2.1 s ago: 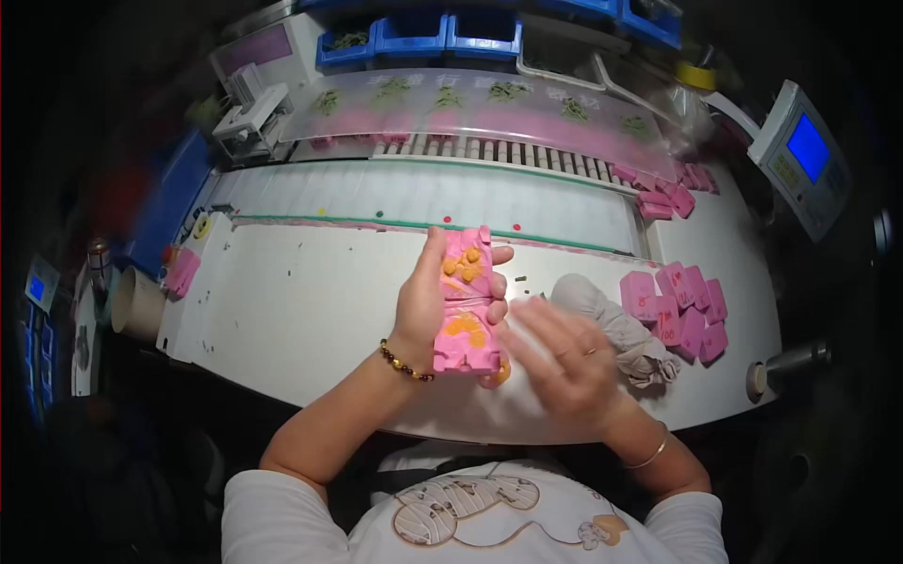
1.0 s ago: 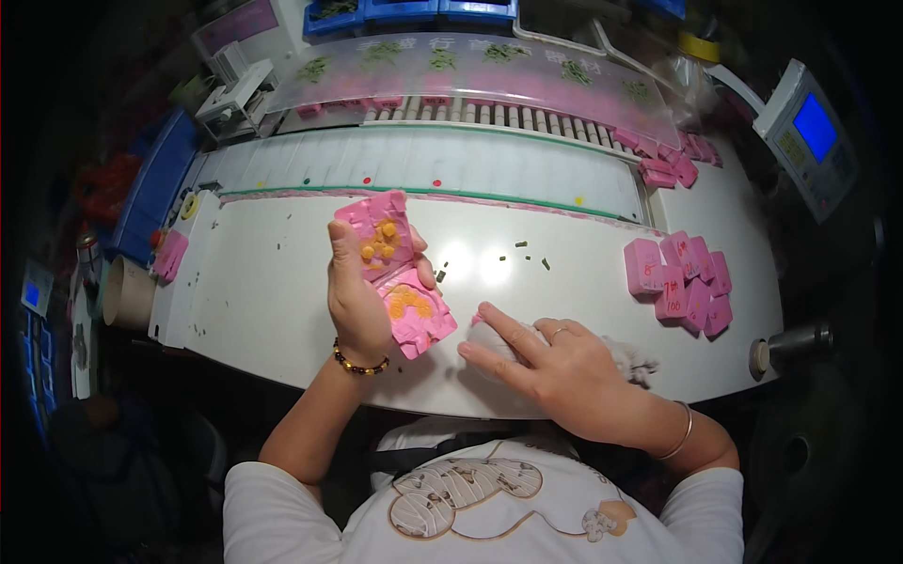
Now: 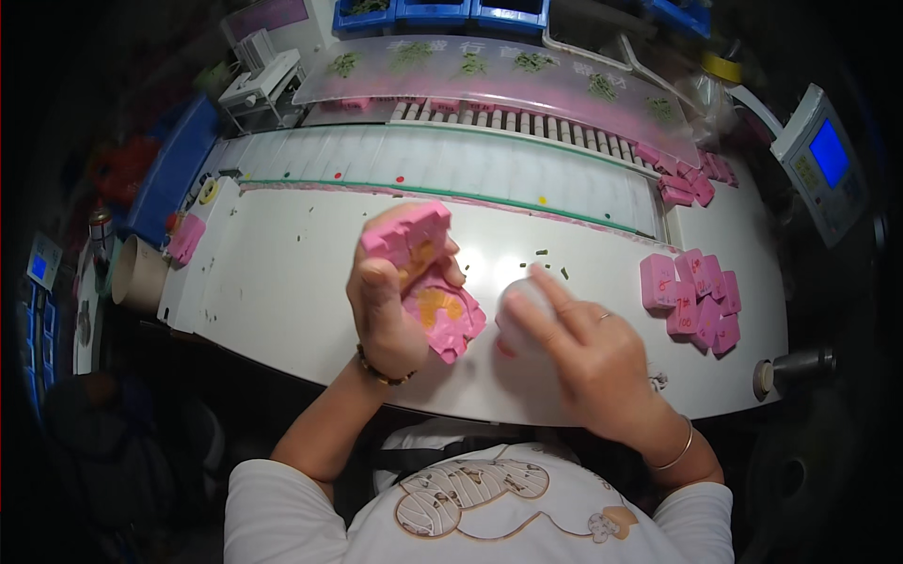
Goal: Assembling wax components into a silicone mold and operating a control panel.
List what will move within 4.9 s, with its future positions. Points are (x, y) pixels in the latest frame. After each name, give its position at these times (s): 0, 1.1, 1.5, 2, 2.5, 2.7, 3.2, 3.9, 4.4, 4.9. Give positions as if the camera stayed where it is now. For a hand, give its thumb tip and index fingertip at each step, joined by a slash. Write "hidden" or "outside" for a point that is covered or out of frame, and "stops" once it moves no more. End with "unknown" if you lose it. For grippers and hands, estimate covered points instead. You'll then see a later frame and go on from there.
pink silicone mold with orange cavities: (425, 282) (474, 269) (535, 312) (474, 293) (413, 288) (414, 297) (493, 346) (503, 362) (504, 353) (498, 340)
small pink and orange mold insert: (504, 347) (504, 347) (504, 347) (504, 347) (510, 331) (514, 336) (532, 325) (521, 314) (506, 304) (552, 294)
tied white cloth powder pouch: (564, 336) (621, 309) stops
left hand: (364, 270)/(431, 217) (518, 302)/(446, 196) (538, 372)/(505, 223) (422, 211)/(492, 232) (349, 223)/(433, 225) (350, 229)/(435, 234) (447, 265)/(518, 298) (481, 280)/(533, 314) (473, 271)/(533, 300) (464, 268)/(517, 292)
right hand: (562, 350)/(521, 296) (544, 316)/(538, 291) (569, 300)/(561, 272) (491, 365)/(489, 284) (509, 348)/(526, 323) (509, 354)/(524, 329) (533, 337)/(545, 319) (525, 330)/(538, 329) (517, 324)/(527, 305) (562, 309)/(582, 304)

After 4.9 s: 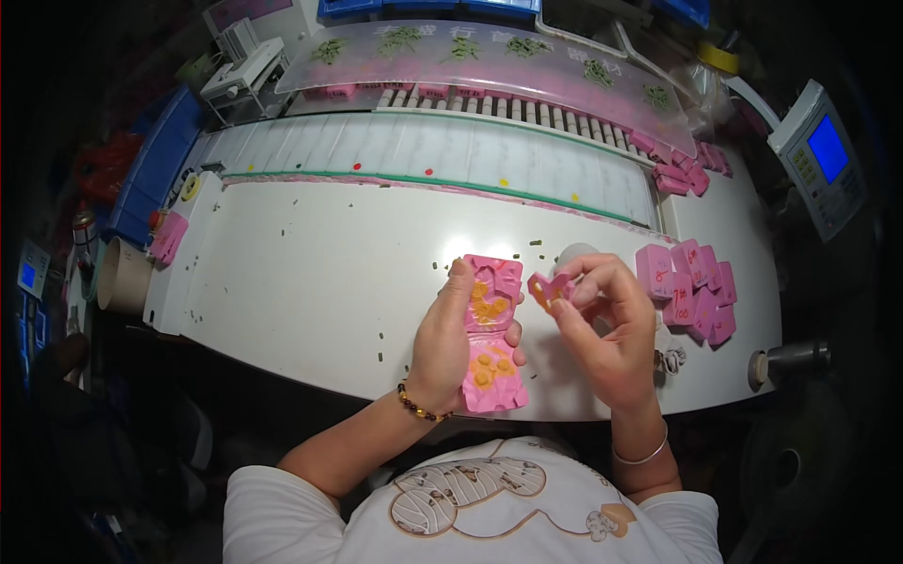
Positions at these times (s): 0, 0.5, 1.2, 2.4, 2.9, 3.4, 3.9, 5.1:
pink silicone mold with orange cavities: (491, 334) (500, 344) (502, 341) (516, 363) (544, 318) (527, 328) (523, 331) (534, 334)
small pink and orange mold insert: (549, 289) (507, 313) (506, 306) (515, 331) (538, 309) (530, 296) (524, 306) (529, 337)
left hand: (453, 260)/(509, 284) (470, 272)/(520, 292) (463, 270)/(524, 300) (502, 290)/(525, 307) (529, 307)/(528, 298) (518, 317)/(509, 260) (511, 320)/(505, 267) (516, 316)/(514, 306)
right hand: (558, 302)/(579, 298) (513, 310)/(522, 287) (523, 312)/(531, 304) (518, 327)/(518, 304) (544, 293)/(544, 289) (540, 304)/(545, 287) (533, 324)/(536, 287) (537, 324)/(535, 304)

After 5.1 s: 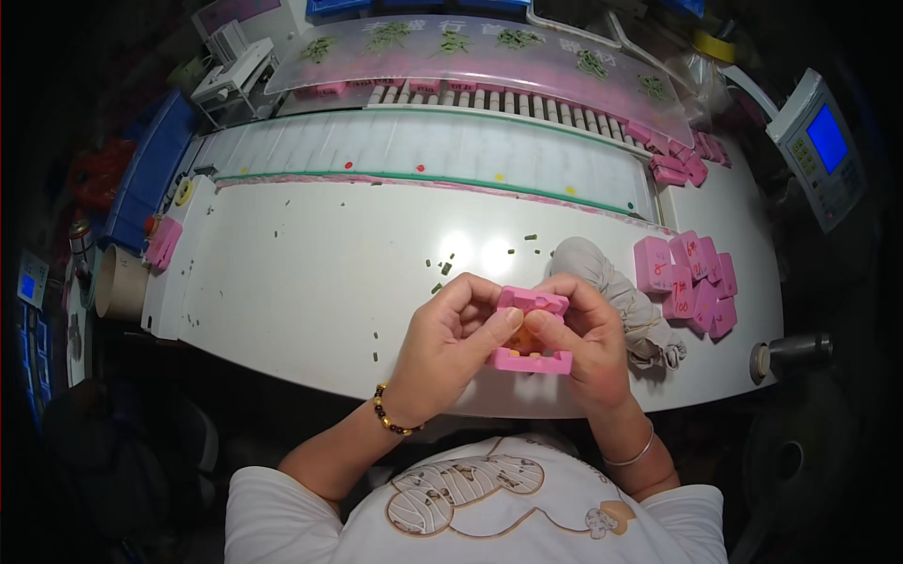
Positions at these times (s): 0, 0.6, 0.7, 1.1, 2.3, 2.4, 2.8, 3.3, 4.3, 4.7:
pink silicone mold with orange cavities: (531, 331) (512, 338) (511, 339) (537, 327) (512, 244) (488, 213) (382, 124) (366, 118) (260, 119) (260, 119)
small pink and orange mold insert: (525, 334) (518, 312) (515, 314) (512, 327) hidden hidden hidden hidden hidden hidden
tied white cloth powder pouch: (615, 296) (615, 296) (615, 296) (615, 296) (615, 296) (615, 296) (615, 296) (647, 289) (743, 315) (719, 321)
left hand: (512, 313)/(509, 303) (504, 324)/(498, 271) (502, 333)/(499, 275) (491, 321)/(506, 294) (523, 292)/(486, 228) (482, 227)/(470, 197) (388, 139)/(373, 118) (372, 138)/(348, 113) (697, 330)/(722, 267) (677, 334)/(702, 272)
right hand: (533, 321)/(531, 301) (526, 328)/(533, 303) (527, 327)/(531, 303) (525, 328)/(533, 310) (512, 284)/(526, 243) (516, 286)/(527, 240) (538, 294)/(550, 244) (575, 300)/(600, 252) (750, 293)/(743, 282) (725, 288)/(712, 272)

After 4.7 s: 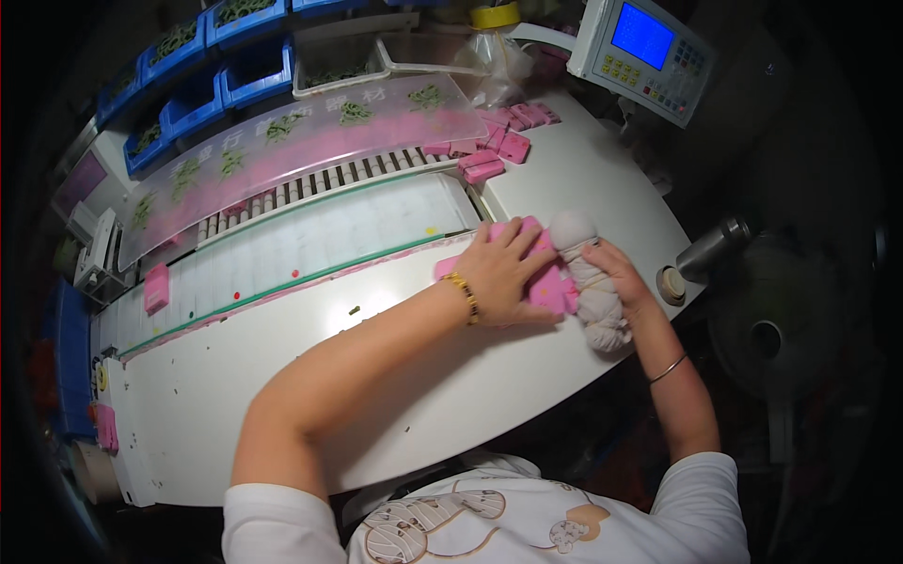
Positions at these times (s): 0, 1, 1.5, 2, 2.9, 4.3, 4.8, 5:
tied white cloth powder pouch: (593, 282) (361, 293) (484, 332) stops
bunch of numbered pink molds: (525, 268) (226, 374) (208, 385) stops
bunch of small pink molds: (494, 144) (494, 144) (499, 138) (503, 144) (509, 149) (541, 274) (506, 280) (506, 280)
left hand: (551, 318)/(552, 246) (215, 361)/(203, 308) (486, 199)/(472, 152) (509, 186)/(476, 143) (513, 175)/(490, 125) (530, 288)/(515, 230) (311, 405)/(288, 368) (254, 410)/(232, 380)
right hand: (585, 247)/(568, 237) (321, 263)/(330, 258) (504, 210)/(506, 202) (499, 122)/(502, 113) (514, 108)/(540, 94) (549, 184)/(571, 156) (462, 130)/(466, 125) (451, 136)/(453, 125)

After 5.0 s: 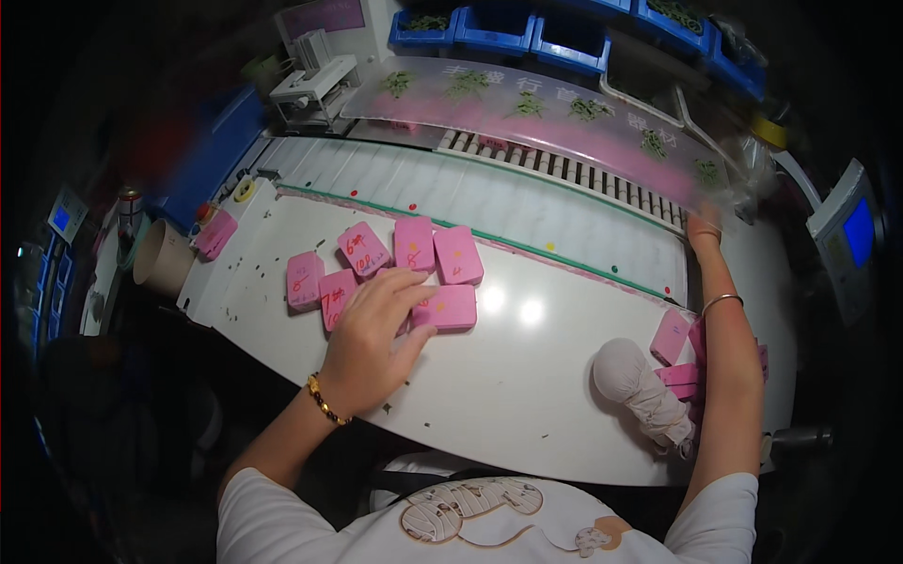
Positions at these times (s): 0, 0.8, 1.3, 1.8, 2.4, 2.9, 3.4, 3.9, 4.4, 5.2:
small pink silicone ring mold: (457, 255) (468, 254) (520, 292) (540, 387) (542, 378) (542, 379) (572, 383) (533, 397) (531, 401) (499, 435)
green wax ring: hidden hidden hidden hidden (543, 393) (556, 399) (574, 378) (540, 372) (541, 394) (573, 393)
small pink and amber ring-mold core: hidden hidden hidden hidden hidden hidden hidden hidden (544, 379) (578, 382)
left hand: (424, 331)/(429, 293) (470, 286)/(457, 225) (515, 312)/(523, 268) (521, 393)/(540, 367) (522, 368)/(527, 363) (527, 366)/(527, 356) (540, 433)/(554, 383) (529, 311)/(568, 343) (538, 331)/(550, 350) (564, 368)/(572, 380)
right hand: (688, 207)/(693, 198) (577, 425)/(577, 376) (559, 412)/(574, 371) (556, 408)/(553, 383) (554, 431)/(563, 427) (545, 430)/(583, 420) (587, 380)/(594, 361) (527, 432)/(576, 324) (529, 414)/(549, 379) (580, 404)/(598, 392)

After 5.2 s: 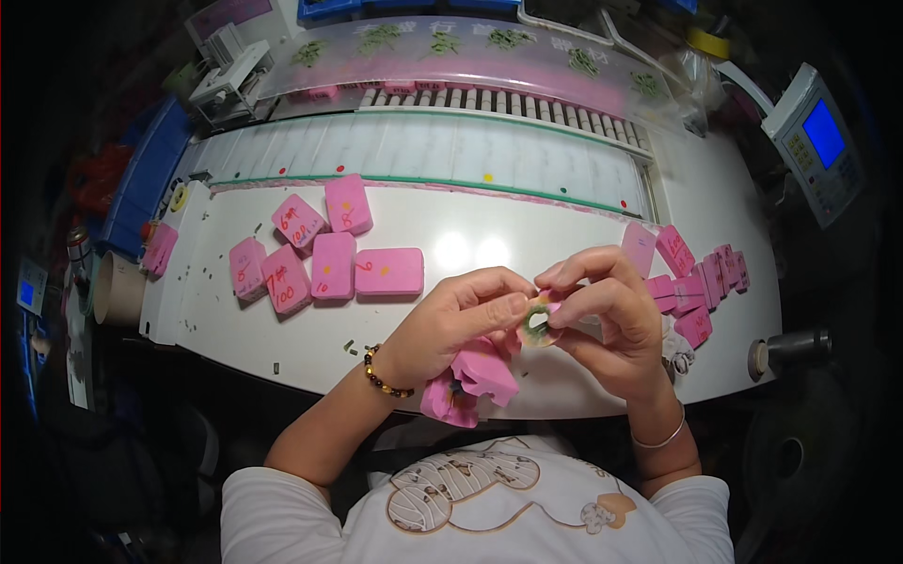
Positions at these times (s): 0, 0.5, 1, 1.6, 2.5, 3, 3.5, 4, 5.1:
small pink silicone ring mold: (468, 384) (482, 372) (486, 370) (492, 374) (483, 386) (490, 366) (495, 369) (492, 352) (472, 24)
green wax ring: (538, 323) (524, 315) (524, 306) (531, 313) (558, 253) (516, 282) (515, 285) (518, 290) hidden
small pink and amber ring-mold core: (540, 309) (523, 297) (521, 313) (527, 330) (525, 330) hidden hidden hidden hidden
left hand: (521, 297)/(535, 309) (511, 313)/(511, 304) (508, 298)/(504, 295) (512, 299)/(507, 298) (514, 326)/(507, 320) (515, 298)/(525, 291) (514, 303)/(522, 293) (508, 307)/(518, 291) outside
right hand: (549, 333)/(564, 314) (541, 300)/(534, 279) (545, 291)/(537, 279) (553, 278)/(534, 277) (594, 251)/(584, 253) (528, 315)/(541, 304) (525, 324)/(532, 315) (540, 297)/(536, 322) (527, 310)/(518, 298)

